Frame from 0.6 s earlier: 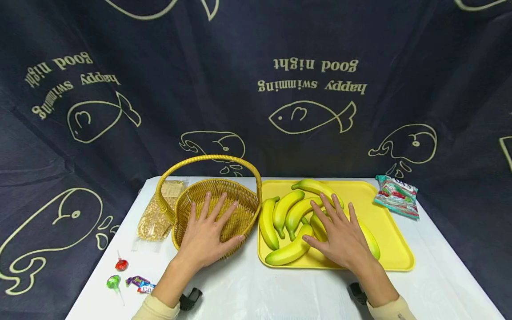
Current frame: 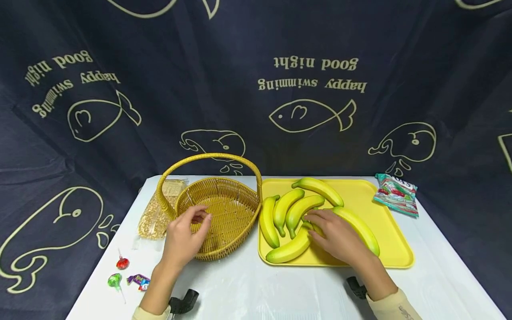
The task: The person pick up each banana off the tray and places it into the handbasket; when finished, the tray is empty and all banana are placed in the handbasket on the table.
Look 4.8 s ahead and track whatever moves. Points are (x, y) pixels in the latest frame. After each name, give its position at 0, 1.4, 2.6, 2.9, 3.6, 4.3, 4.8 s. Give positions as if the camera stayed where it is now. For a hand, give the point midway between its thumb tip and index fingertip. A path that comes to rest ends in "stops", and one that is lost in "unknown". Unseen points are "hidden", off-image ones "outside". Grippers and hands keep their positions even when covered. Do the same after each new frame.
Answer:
yellow banana: (318, 228) (323, 225) (223, 194) (213, 198) (208, 211) (206, 208) (208, 199)
left hand: (208, 214) (172, 229) stops
right hand: (307, 227) (322, 224) (212, 184) (200, 185) (206, 198) (215, 198) (214, 196)

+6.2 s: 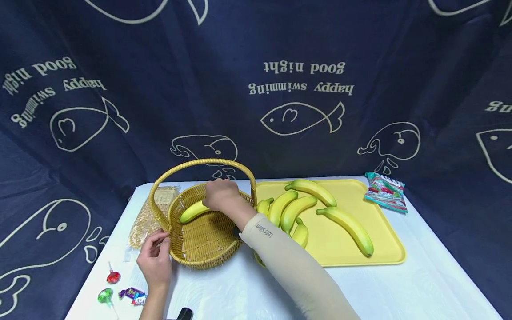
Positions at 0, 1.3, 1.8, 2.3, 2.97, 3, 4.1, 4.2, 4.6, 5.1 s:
yellow banana: (291, 210) (291, 210) (291, 213) (289, 207) (242, 214) (239, 215) (201, 216) stops
right hand: (209, 202) (295, 201) (298, 208) (297, 206) (252, 211) (249, 211) (210, 218) (210, 218) (208, 216) (211, 212)

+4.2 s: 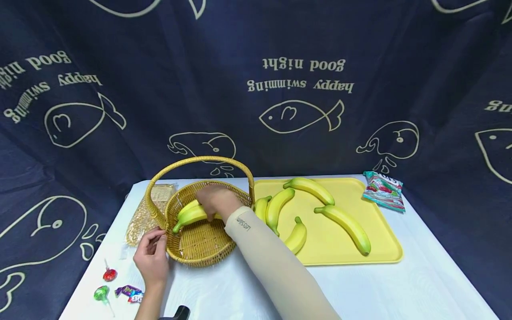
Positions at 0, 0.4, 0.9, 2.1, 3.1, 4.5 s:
yellow banana: (274, 205) (274, 205) (274, 205) (274, 205) (273, 209) (225, 213)
right hand: (208, 216) (206, 214) (209, 210) (240, 217) (282, 201) (239, 209)

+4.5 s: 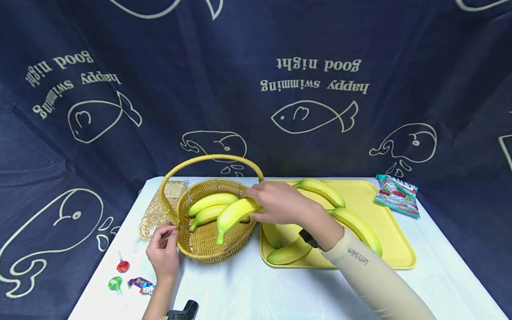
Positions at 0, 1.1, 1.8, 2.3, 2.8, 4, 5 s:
yellow banana: (237, 211) (218, 241) (215, 244) (215, 244) (218, 242) stops
yellow banana: (270, 232) (270, 232) (270, 232) (270, 232) (270, 232) (271, 222) (277, 191)
right hand: (250, 208) (231, 235) (223, 244) (221, 243) (235, 220) (266, 210) (285, 188)

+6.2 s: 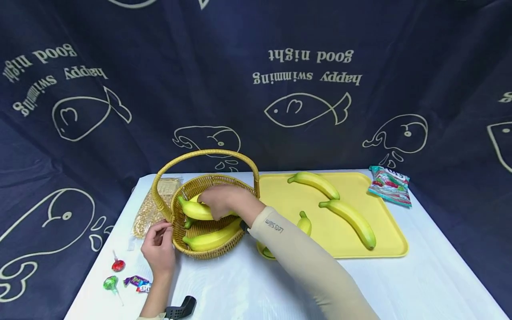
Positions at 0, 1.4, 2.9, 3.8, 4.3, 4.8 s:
yellow banana: (202, 212) (202, 227) (212, 226) stops
yellow banana: (304, 226) (304, 226) (288, 246) (270, 231) (220, 209) (197, 209)
right hand: (211, 213) (210, 227) (292, 237) (271, 231) (213, 198) (190, 189)

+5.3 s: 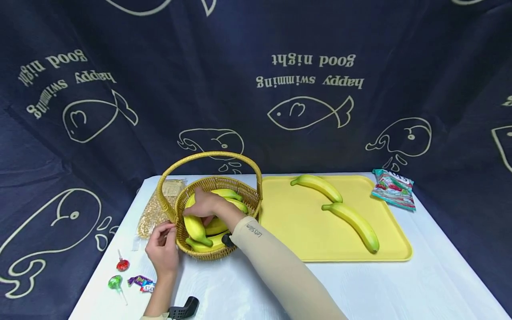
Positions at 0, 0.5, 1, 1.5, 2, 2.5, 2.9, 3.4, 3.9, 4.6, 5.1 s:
yellow banana: (320, 184) (320, 184) (320, 184) (320, 184) (316, 182) (313, 181) (310, 188) (300, 191) (282, 203) (266, 184) (227, 197)
right hand: (188, 202) (187, 203) (195, 198) (233, 208) (288, 189) (319, 181) (310, 185) (297, 191) (287, 199) (279, 194) (235, 200)

